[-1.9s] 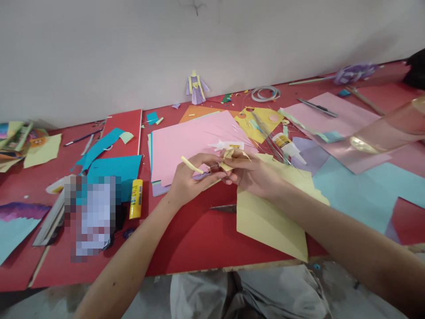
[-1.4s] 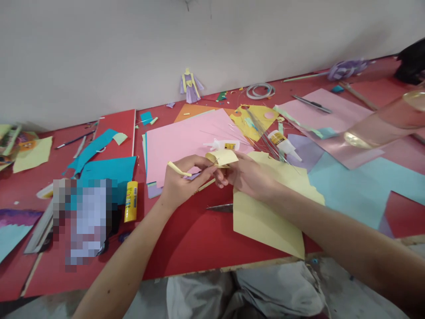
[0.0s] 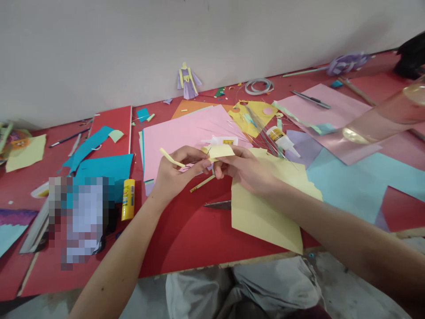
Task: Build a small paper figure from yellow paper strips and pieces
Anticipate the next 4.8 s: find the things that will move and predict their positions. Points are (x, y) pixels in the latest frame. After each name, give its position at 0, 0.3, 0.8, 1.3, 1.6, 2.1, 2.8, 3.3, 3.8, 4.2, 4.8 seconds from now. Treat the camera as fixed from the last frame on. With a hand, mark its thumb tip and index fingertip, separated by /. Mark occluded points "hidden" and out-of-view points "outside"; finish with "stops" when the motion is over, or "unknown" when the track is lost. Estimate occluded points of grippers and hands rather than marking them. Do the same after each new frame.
wire figure frame with thin yellow paper limbs: (173, 159) (174, 158) (183, 176) (192, 174) (189, 183) (188, 189) (176, 172) (188, 190) (191, 189) (199, 174) (200, 156)
left hand: (210, 164)/(206, 160) (211, 164)/(208, 158) (209, 169)/(216, 167) (209, 174)/(215, 173) (206, 169)/(214, 168) (208, 170)/(215, 170) (209, 167)/(211, 160) (210, 171)/(214, 171) (210, 169)/(214, 170) (201, 160)/(215, 156) (214, 162)/(204, 133)
right hand: (216, 154)/(214, 161) (215, 152)/(220, 164) (216, 156)/(216, 159) (214, 159)/(218, 159) (221, 147)/(220, 139) (218, 152)/(220, 153) (216, 154)/(220, 158) (214, 158)/(217, 151) (214, 156)/(215, 151) (216, 147)/(220, 154) (222, 141)/(223, 151)

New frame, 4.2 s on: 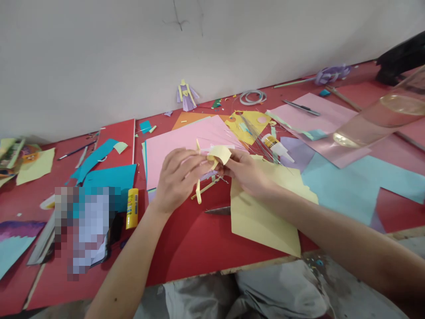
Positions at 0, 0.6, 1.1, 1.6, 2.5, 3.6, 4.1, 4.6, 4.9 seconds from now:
small curled yellow paper piece: (219, 155) (217, 153) (214, 160) (216, 163) (212, 164) (208, 174) (201, 177) (216, 172) (212, 171)
wire figure frame with thin yellow paper limbs: (199, 182) (199, 165) (197, 169) (201, 163) (197, 160) (191, 164) (190, 163) (201, 163) (196, 161)
left hand: (200, 168)/(213, 165) (212, 170)/(202, 144) (212, 168)/(209, 172) (204, 170)/(204, 173) (205, 170)/(208, 168) (207, 172)/(206, 171) (205, 171)/(202, 172) (206, 171)/(210, 164) (205, 169)/(207, 163)
right hand: (214, 157)/(218, 163) (219, 150)/(221, 160) (217, 154)/(219, 164) (215, 162)/(218, 167) (218, 159)/(217, 162) (216, 163)/(214, 169) (213, 168)/(211, 171) (216, 162)/(218, 163) (215, 165)/(215, 165)

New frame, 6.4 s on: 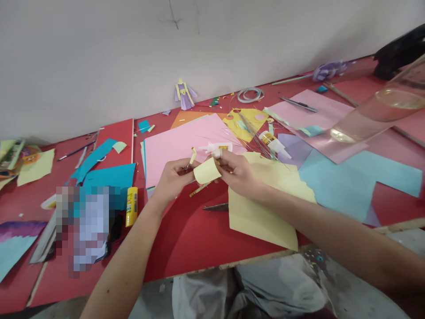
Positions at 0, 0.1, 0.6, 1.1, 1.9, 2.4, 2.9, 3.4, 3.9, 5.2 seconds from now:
small curled yellow paper piece: (207, 171) (204, 173) (197, 184) (203, 180) (207, 175) (205, 175) (207, 177) (210, 173) stops
wire figure frame with thin yellow paper limbs: (192, 159) (191, 160) (192, 165) (187, 174) (188, 171) (187, 171) (187, 178) stops
left hand: (205, 173)/(207, 173) (205, 173)/(206, 176) (204, 178)/(204, 179) (209, 176)/(209, 173) (208, 174)/(209, 169) (207, 172)/(209, 169) (209, 183)/(216, 176) (207, 181)/(214, 178) stops
right hand: (211, 163)/(213, 170) (210, 165)/(213, 172) (207, 176)/(204, 176) (209, 169)/(210, 177) (212, 166)/(218, 173) (212, 166)/(217, 173) (209, 169)/(213, 175) (212, 164)/(215, 171) (212, 160)/(214, 168) (208, 164)/(213, 172)

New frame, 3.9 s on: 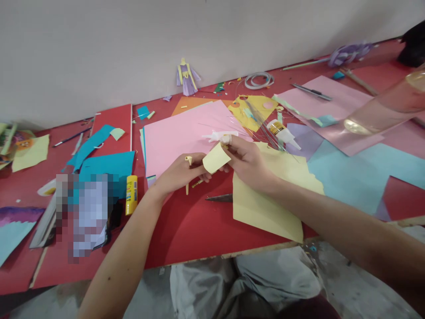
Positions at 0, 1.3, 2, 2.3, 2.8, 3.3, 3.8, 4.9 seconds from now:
wire figure frame with thin yellow paper limbs: (189, 166) (190, 166) (190, 165) (190, 165) (197, 167) stops
left hand: (212, 170)/(220, 168) (210, 171)/(217, 167) (209, 170)/(217, 166) (209, 170)/(217, 167) (207, 172)/(217, 173) (206, 173)/(213, 177) stops
right hand: (218, 147)/(219, 157) (213, 151)/(218, 161) (210, 154)/(216, 161) (210, 155)/(216, 161) (212, 153)/(216, 164) stops

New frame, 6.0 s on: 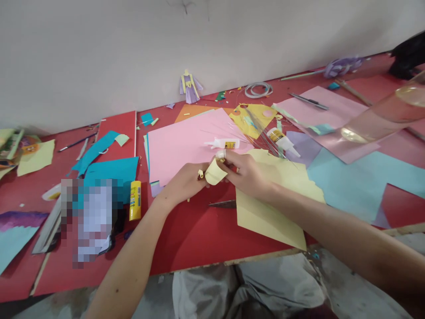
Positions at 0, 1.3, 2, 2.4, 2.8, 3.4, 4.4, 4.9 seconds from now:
small curled yellow paper piece: (215, 172) (210, 163) (223, 161) (228, 153) (225, 158) (217, 171) (217, 167) (217, 167)
left hand: (209, 179)/(216, 181) (216, 166)/(224, 173) (217, 171)/(224, 176) (218, 169)/(219, 178) (217, 172)/(221, 176) (210, 181)/(215, 183) (213, 175)/(215, 181) (212, 173)/(214, 181)
right hand: (216, 161)/(225, 170) (217, 161)/(220, 168) (223, 151)/(225, 161) (226, 145)/(229, 156) (222, 152)/(225, 160) (214, 163)/(220, 171) (219, 160)/(223, 168) (225, 164)/(224, 169)

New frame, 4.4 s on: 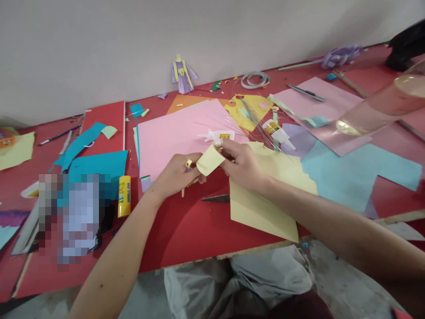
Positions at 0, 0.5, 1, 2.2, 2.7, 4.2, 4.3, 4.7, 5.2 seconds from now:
small curled yellow paper piece: (210, 160) (210, 160) (204, 157) (202, 155) (201, 158) (212, 147) (214, 142) (220, 137) (212, 146)
wire figure frame with thin yellow paper limbs: (189, 166) (184, 167) (187, 165) (184, 161) (180, 163) (177, 159) (178, 156) stops
left hand: (206, 169)/(208, 175) (205, 166)/(206, 174) (195, 165)/(204, 165) (202, 157)/(204, 162) (204, 160)/(202, 168) (199, 149)/(201, 152) (198, 148)/(200, 151) (198, 152)/(200, 150) (200, 158)/(199, 155)
right hand: (212, 152)/(215, 161) (218, 157)/(217, 163) (212, 151)/(218, 165) (212, 144)/(218, 165) (210, 147)/(216, 163) (216, 143)/(216, 142) (218, 140)/(218, 139) (222, 137)/(223, 138) (215, 138)/(216, 141)

